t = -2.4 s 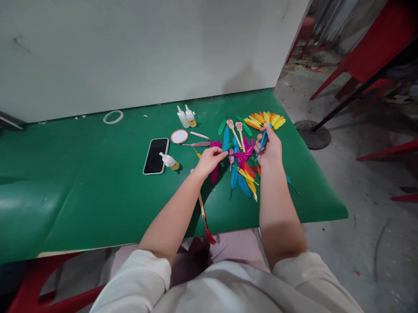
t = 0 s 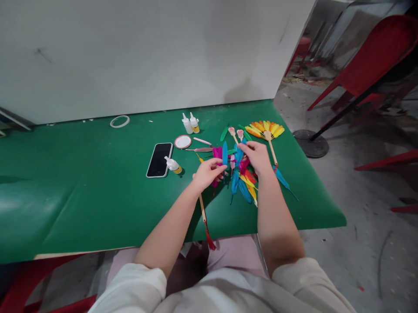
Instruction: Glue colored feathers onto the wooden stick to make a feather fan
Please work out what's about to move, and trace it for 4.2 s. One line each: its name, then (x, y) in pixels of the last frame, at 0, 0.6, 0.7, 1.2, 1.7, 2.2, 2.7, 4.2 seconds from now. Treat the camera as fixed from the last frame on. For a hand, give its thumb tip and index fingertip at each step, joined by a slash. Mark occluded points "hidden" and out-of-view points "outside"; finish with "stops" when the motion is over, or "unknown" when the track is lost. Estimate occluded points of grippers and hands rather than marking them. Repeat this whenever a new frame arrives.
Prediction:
blue feather: (225, 154) (228, 156) (234, 160) (224, 159) (228, 160) (219, 153) (228, 150) (222, 155)
blue feather: (239, 154) (237, 158) (240, 157) (237, 161) (236, 162) (237, 150) (240, 159) (244, 143)
left hand: (227, 166)/(225, 163) (224, 169)/(230, 165) (230, 173)/(236, 170) (222, 170)/(225, 164) (224, 172)/(230, 168) (228, 166)/(227, 161) (231, 167)/(232, 169) (225, 165)/(229, 163)
right hand: (239, 145)/(244, 152) (235, 163)/(240, 162) (238, 163)/(241, 164) (239, 170)/(243, 162) (244, 163)/(244, 163) (224, 153)/(228, 155) (246, 134)/(231, 148) (242, 141)/(246, 149)

